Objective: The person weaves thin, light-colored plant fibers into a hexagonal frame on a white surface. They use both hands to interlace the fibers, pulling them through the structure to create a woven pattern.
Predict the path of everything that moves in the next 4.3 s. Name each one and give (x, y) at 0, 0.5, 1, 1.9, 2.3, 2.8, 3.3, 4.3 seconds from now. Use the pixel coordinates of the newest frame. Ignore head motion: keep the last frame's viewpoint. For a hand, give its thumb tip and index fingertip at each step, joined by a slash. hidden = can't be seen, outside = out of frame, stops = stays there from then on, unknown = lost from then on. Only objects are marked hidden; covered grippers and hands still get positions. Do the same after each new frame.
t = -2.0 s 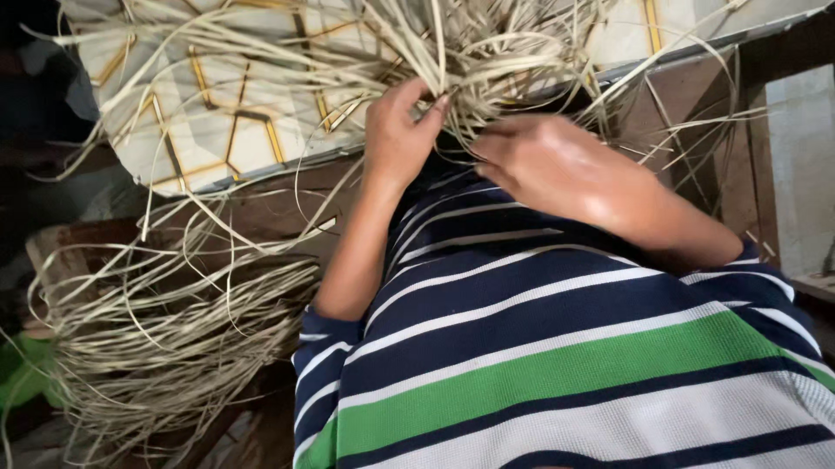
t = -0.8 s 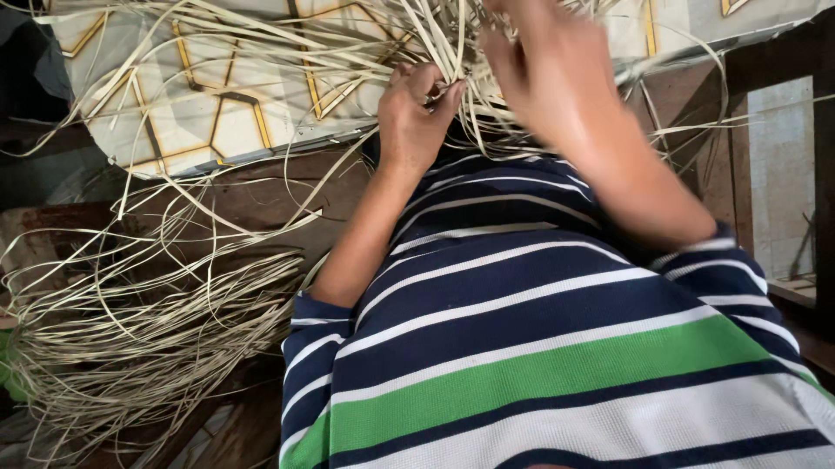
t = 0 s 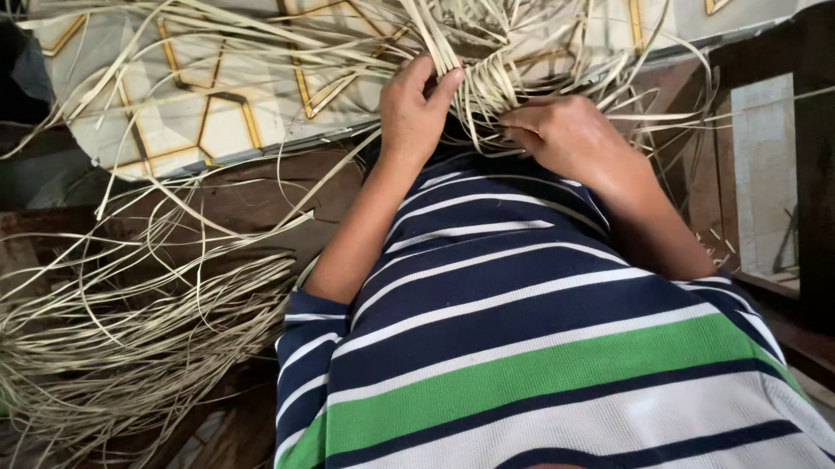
woven straw piece with long loose fiber ends: (476, 55) (484, 51) (488, 51) (483, 38) (476, 46) (478, 48) (476, 51) (472, 54)
left hand: (458, 72)/(428, 94) (475, 75)/(458, 91) (469, 84)/(460, 76) (479, 87)/(469, 94) (460, 84)/(469, 63) (472, 83)/(481, 69) (471, 89)/(477, 75) (471, 92)/(472, 81)
right hand: (508, 128)/(503, 120) (624, 167)/(620, 145) (542, 81)/(544, 64) (553, 120)/(541, 98) (522, 80)/(518, 66) (516, 88)/(510, 72) (509, 88)/(499, 77) (505, 91)/(504, 96)

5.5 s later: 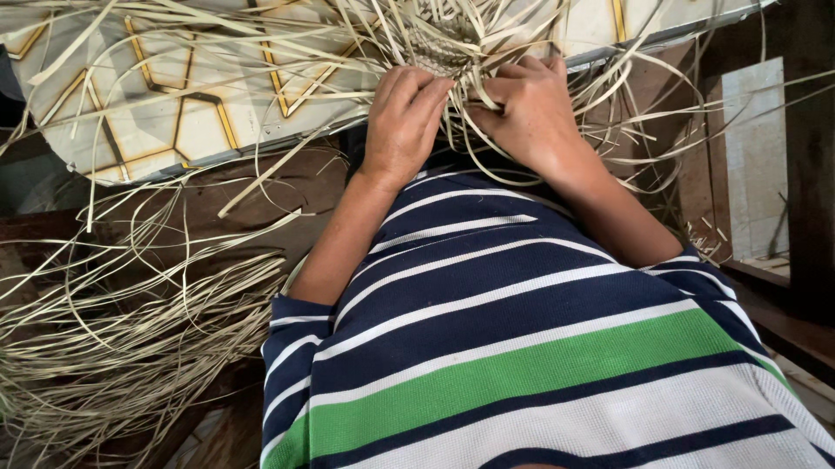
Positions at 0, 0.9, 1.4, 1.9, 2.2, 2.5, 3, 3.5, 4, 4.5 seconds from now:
woven straw piece with long loose fiber ends: (446, 52) (444, 51) (444, 54) (444, 52) (444, 50) (445, 54) (444, 57) (444, 55) (453, 30) (445, 13)
left hand: (446, 88)/(447, 79) (447, 88)/(448, 81) (447, 92)/(448, 81) (447, 92)/(449, 83) (447, 90)/(449, 80) (447, 92)/(449, 83) (454, 93)/(447, 86) (459, 96)/(449, 88) (478, 62)/(485, 49) (464, 33)/(458, 49)
right hand: (471, 110)/(483, 110) (472, 97)/(499, 113) (484, 103)/(488, 111) (487, 107)/(483, 110) (466, 102)/(468, 96) (478, 104)/(484, 103) (473, 106)/(479, 117) (486, 106)/(493, 111) (517, 163)/(534, 160) unknown

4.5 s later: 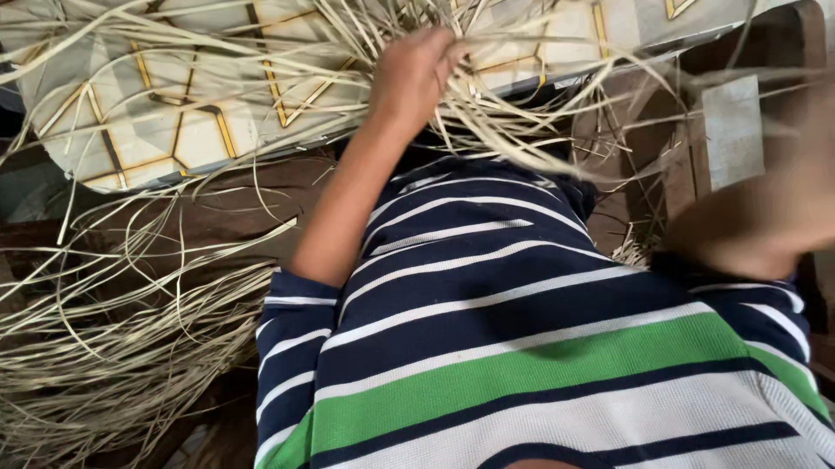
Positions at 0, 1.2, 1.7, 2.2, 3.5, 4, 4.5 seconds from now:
woven straw piece with long loose fiber ends: (437, 29) (419, 53) (415, 45) (415, 42) (394, 37) (394, 36) (407, 39)
left hand: (456, 48)/(450, 63) (352, 35)/(353, 41) (444, 72)/(437, 59) (436, 58)/(407, 80) (436, 62)/(400, 83) (435, 66)/(409, 81) (438, 65)/(402, 90)

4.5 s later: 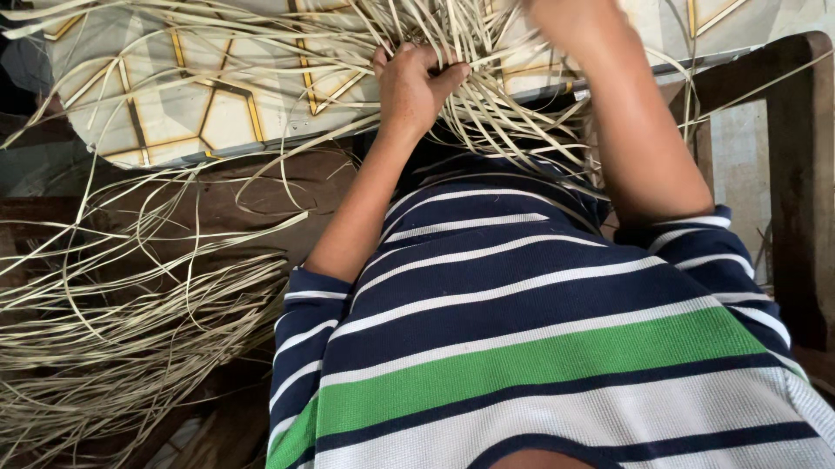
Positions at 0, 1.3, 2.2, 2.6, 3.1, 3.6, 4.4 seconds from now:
left hand: (471, 66)/(434, 87) (468, 68)/(444, 78) (471, 67)/(451, 74) (471, 68)/(453, 65) (470, 68)/(456, 74) (463, 57)/(454, 70) (473, 81)/(462, 50)
right hand: (543, 4)/(534, 2) (461, 57)/(450, 40) unknown

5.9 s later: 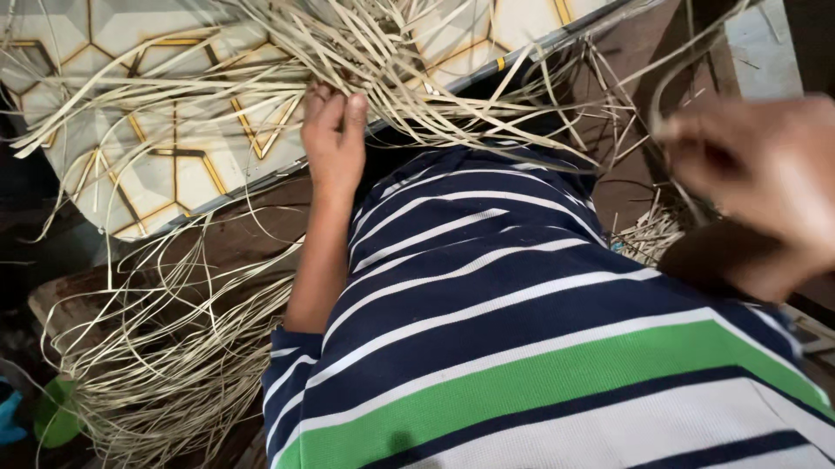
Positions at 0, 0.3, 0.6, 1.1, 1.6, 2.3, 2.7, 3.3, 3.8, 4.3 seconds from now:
single long plant fiber strip: (659, 104) (492, 388) (478, 362) (490, 336) (479, 344) stops
left hand: (356, 98)/(356, 123) (362, 74)/(347, 55) (392, 80)/(347, 50) (404, 70)/(363, 95) (393, 79)/(386, 72) (400, 92)/(381, 68) (404, 87)/(385, 84) (361, 90)/(350, 102) (415, 116)/(419, 95) (365, 84)/(363, 69)
right hand: (647, 150)/(651, 137) (525, 364)/(589, 376) (458, 271)/(479, 278) (392, 168)/(402, 185) (404, 124)/(397, 113) (421, 57)/(406, 67) (411, 56)/(400, 70) (405, 57)/(413, 64) (401, 59)/(399, 62) (395, 79)/(394, 77)

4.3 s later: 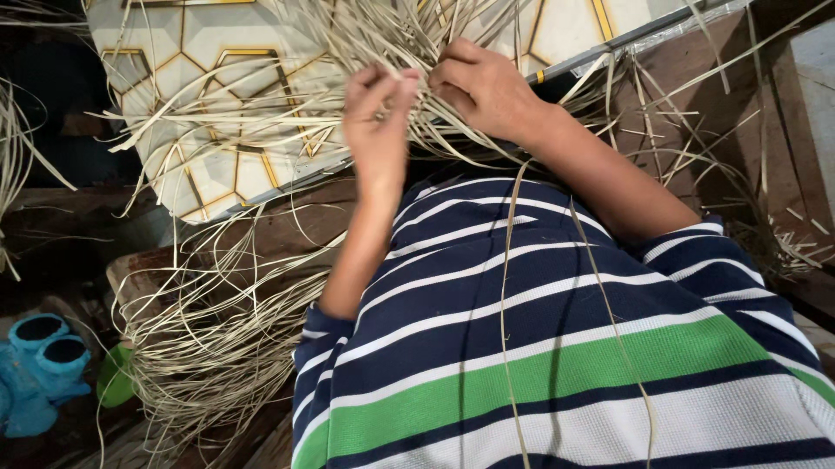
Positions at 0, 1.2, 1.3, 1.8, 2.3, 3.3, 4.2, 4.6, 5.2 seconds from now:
woven straw piece with long loose fiber ends: (411, 59) (398, 83) (395, 85) (391, 91) (394, 94) (401, 86) (404, 86) (407, 82) (417, 83)
left hand: (407, 89)/(406, 76) (231, 103)/(278, 77) (161, 138)/(217, 97) (236, 195)/(228, 171) (408, 139)/(387, 129) (404, 129)/(400, 129) (411, 118)/(410, 116) (427, 118)/(422, 124) (422, 119)/(423, 112)
right hand: (435, 86)/(435, 84) (431, 88)/(432, 93) (424, 87)/(431, 94) (421, 97)/(416, 101) (415, 97)/(419, 93) (431, 107)/(383, 52) (418, 103)/(414, 102) (418, 110)/(418, 107) (437, 148)/(436, 142)

